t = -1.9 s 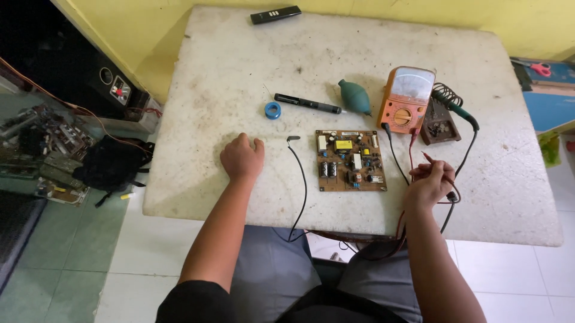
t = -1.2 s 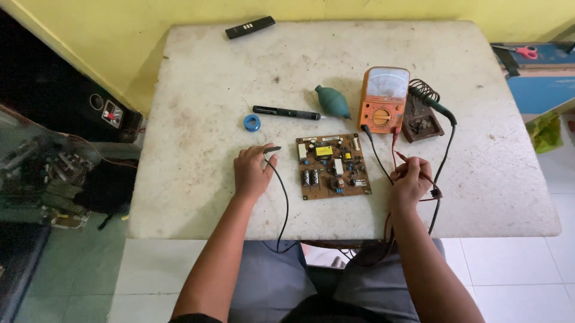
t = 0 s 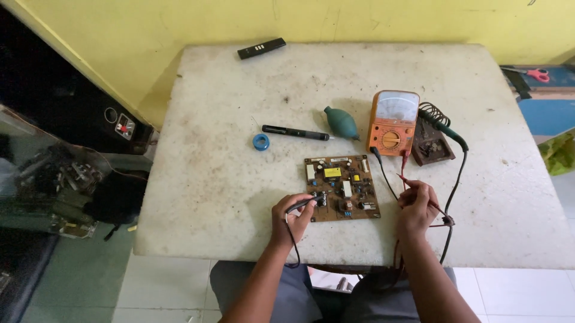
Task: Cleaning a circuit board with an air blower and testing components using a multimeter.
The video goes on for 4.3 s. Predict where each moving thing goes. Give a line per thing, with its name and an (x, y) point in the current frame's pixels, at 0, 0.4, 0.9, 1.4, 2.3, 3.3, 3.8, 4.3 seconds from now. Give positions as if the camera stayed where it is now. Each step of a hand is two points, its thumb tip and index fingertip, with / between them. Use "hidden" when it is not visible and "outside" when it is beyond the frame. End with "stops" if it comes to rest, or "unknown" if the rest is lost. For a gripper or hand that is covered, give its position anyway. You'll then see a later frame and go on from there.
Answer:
red multimeter probe: (415, 189) (408, 195) (411, 191) (401, 196) stops
black multimeter probe: (302, 204) (306, 204) (301, 177) (324, 174) (340, 178) (344, 175) stops
left hand: (315, 202)/(312, 198) (318, 204)/(317, 198) (319, 175)/(318, 171) (337, 174)/(337, 170) (350, 182)/(344, 177) (353, 178)/(344, 182) (355, 177)/(349, 176) (355, 179)/(349, 176)
right hand: (425, 186)/(410, 185) (419, 188)/(402, 184) (426, 192)/(409, 188) (388, 193)/(395, 195) stops

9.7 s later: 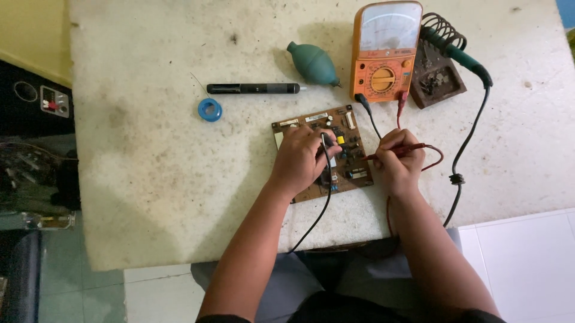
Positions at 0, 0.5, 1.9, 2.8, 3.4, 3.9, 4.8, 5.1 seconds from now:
black multimeter probe: (326, 141) (328, 154) (334, 160) (333, 158) (331, 157) (328, 166) stops
left hand: (338, 148)/(332, 139) (341, 156)/(338, 152) (342, 161)/(342, 159) (342, 160)/(343, 157) (340, 160)/(339, 156) (344, 162)/(345, 157) (346, 168)/(344, 165) (345, 166)/(341, 164)
right hand: (379, 150)/(385, 150) (379, 149)/(384, 148) (377, 148)/(380, 147) (367, 146)/(377, 148) stops

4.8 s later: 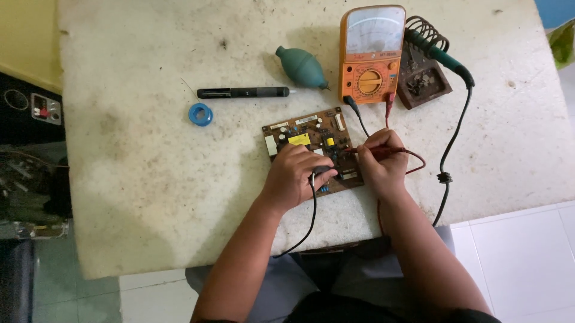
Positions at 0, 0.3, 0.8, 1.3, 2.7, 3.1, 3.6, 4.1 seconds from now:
red multimeter probe: (375, 151) (376, 150) (376, 151) (376, 152) (377, 158) (383, 164) (364, 202) (361, 203)
right hand: (360, 147)/(368, 149) (360, 146)/(368, 148) (361, 146)/(369, 148) (360, 148)/(368, 149) (363, 155)/(369, 155) (365, 157)/(376, 160) (356, 200)/(362, 206) (354, 201)/(358, 205)

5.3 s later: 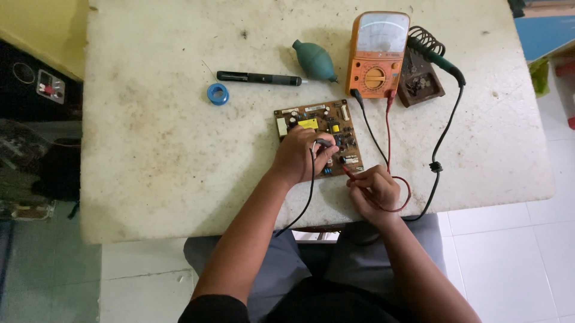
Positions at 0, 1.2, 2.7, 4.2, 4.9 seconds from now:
red multimeter probe: (358, 183) (366, 171) stops
right hand: (352, 182)/(355, 185) (363, 170)/(367, 169) stops

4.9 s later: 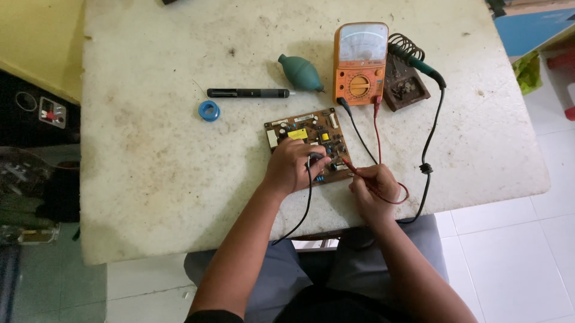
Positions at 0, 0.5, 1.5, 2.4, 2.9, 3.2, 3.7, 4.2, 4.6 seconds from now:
red multimeter probe: (361, 176) (360, 176) (365, 174) (364, 173) (364, 174) (364, 174) (364, 174) (376, 168) (380, 146)
left hand: (328, 157)/(322, 161) (328, 157)/(323, 160) (328, 157)/(322, 159) (328, 158)/(323, 158) (325, 152)/(322, 153) (326, 151)/(323, 151) (326, 150)/(324, 153) (325, 151)/(324, 150) (325, 152)/(323, 148)
right hand: (357, 176)/(359, 173) (359, 176)/(359, 174) (364, 174)/(366, 176) (362, 174)/(364, 174) (363, 174)/(363, 173) (362, 174)/(363, 173) (361, 174)/(362, 173) (368, 171)/(377, 170) (374, 145)/(380, 146)

